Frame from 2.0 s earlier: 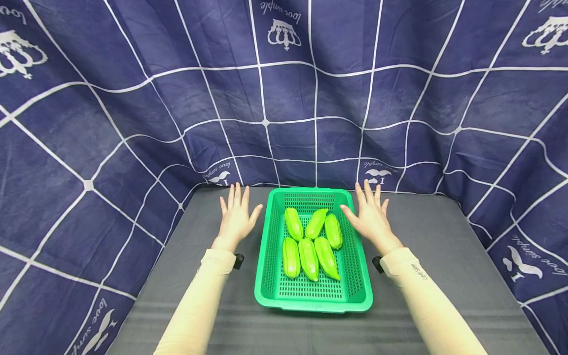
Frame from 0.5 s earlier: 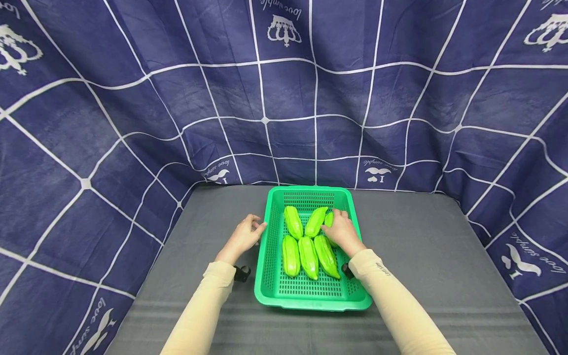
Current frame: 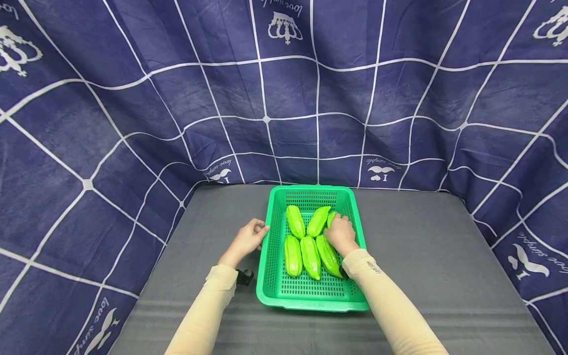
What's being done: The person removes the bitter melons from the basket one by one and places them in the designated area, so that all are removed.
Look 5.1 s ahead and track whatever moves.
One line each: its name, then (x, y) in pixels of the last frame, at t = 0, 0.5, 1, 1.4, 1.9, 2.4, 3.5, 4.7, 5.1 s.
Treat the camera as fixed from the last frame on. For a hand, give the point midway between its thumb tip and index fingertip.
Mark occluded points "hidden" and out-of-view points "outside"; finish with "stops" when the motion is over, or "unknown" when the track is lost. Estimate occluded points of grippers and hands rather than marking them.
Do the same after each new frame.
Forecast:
green bitter melon: (335, 225) (333, 224) (333, 224) (334, 220) (338, 209) (369, 200) (381, 236) stops
right hand: (332, 223) (330, 222) (331, 223) (334, 220) (339, 205) (375, 199) (386, 235) (333, 219) (321, 238)

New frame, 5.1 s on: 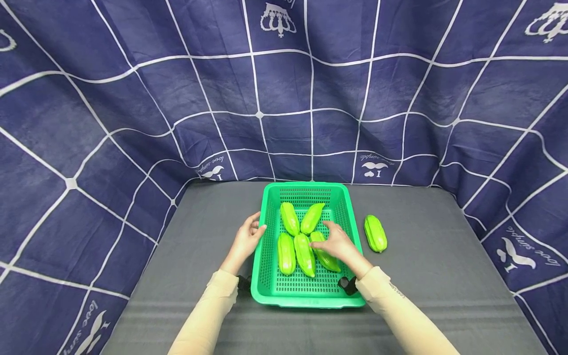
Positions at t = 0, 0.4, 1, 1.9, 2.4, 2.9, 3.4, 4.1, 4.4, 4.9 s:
green bitter melon: (325, 252) (324, 251) (324, 251) (349, 210) (391, 210) (400, 223) (395, 231) stops
right hand: (316, 235) (318, 246) (321, 251) (350, 213) (394, 214) (403, 226) (399, 235) (397, 237) (397, 236) (401, 229)

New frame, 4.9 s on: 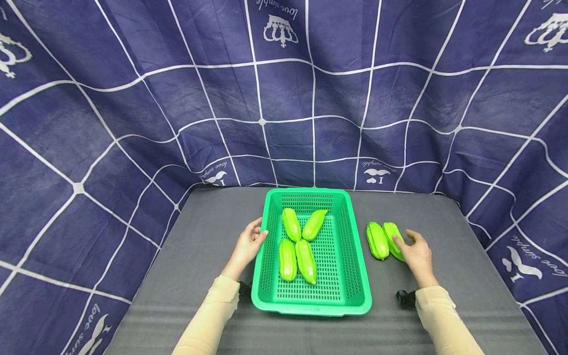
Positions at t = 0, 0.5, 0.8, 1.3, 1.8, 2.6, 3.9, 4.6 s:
green bitter melon: (306, 261) (306, 261) (306, 261) (306, 261) (306, 261) (306, 261) (307, 258) (311, 240)
right hand: (403, 236) (387, 208) (370, 200) (328, 209) (307, 223) (301, 247) (303, 255) (308, 235)

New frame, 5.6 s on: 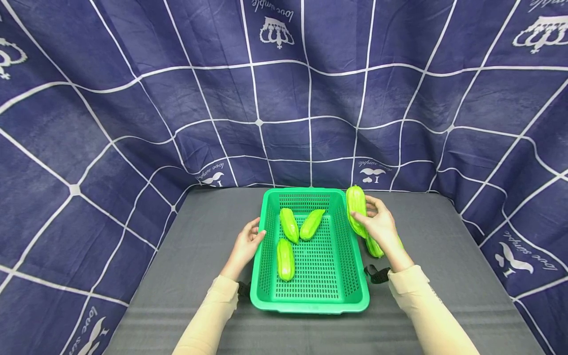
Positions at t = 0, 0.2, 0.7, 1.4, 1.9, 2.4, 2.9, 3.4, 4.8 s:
green bitter melon: (358, 210) (371, 210) (395, 213) (410, 231) (410, 237) (407, 241) stops
right hand: (359, 205) (374, 205) (399, 209) (416, 230) (416, 236) (413, 239) (414, 238) (410, 222) (320, 206)

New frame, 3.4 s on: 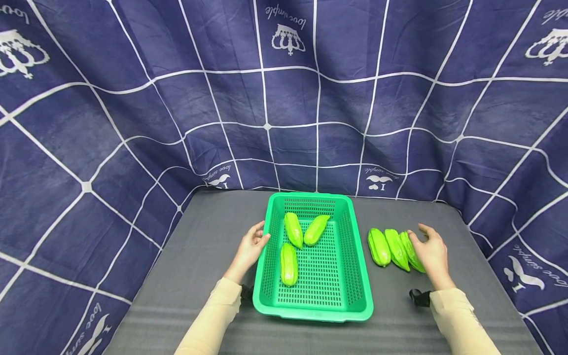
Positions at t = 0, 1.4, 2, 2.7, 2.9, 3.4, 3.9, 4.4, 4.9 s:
green bitter melon: (316, 230) (316, 230) (316, 230) (317, 228) (316, 228) (317, 226) (319, 222) (325, 214) (344, 213)
right hand: (417, 231) (325, 211) (318, 222) (313, 230) (313, 232) (314, 233) (317, 227) (326, 219) (346, 218)

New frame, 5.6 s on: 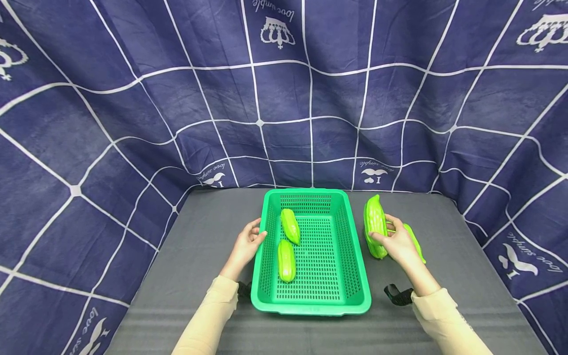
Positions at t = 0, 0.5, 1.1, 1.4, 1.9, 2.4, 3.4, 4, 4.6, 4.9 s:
green bitter melon: (375, 219) (381, 244) (379, 269) (378, 277) stops
right hand: (378, 226) (385, 250) (383, 274) (381, 283) (381, 287) (380, 286) (377, 239) (338, 214) (309, 209) (301, 212)

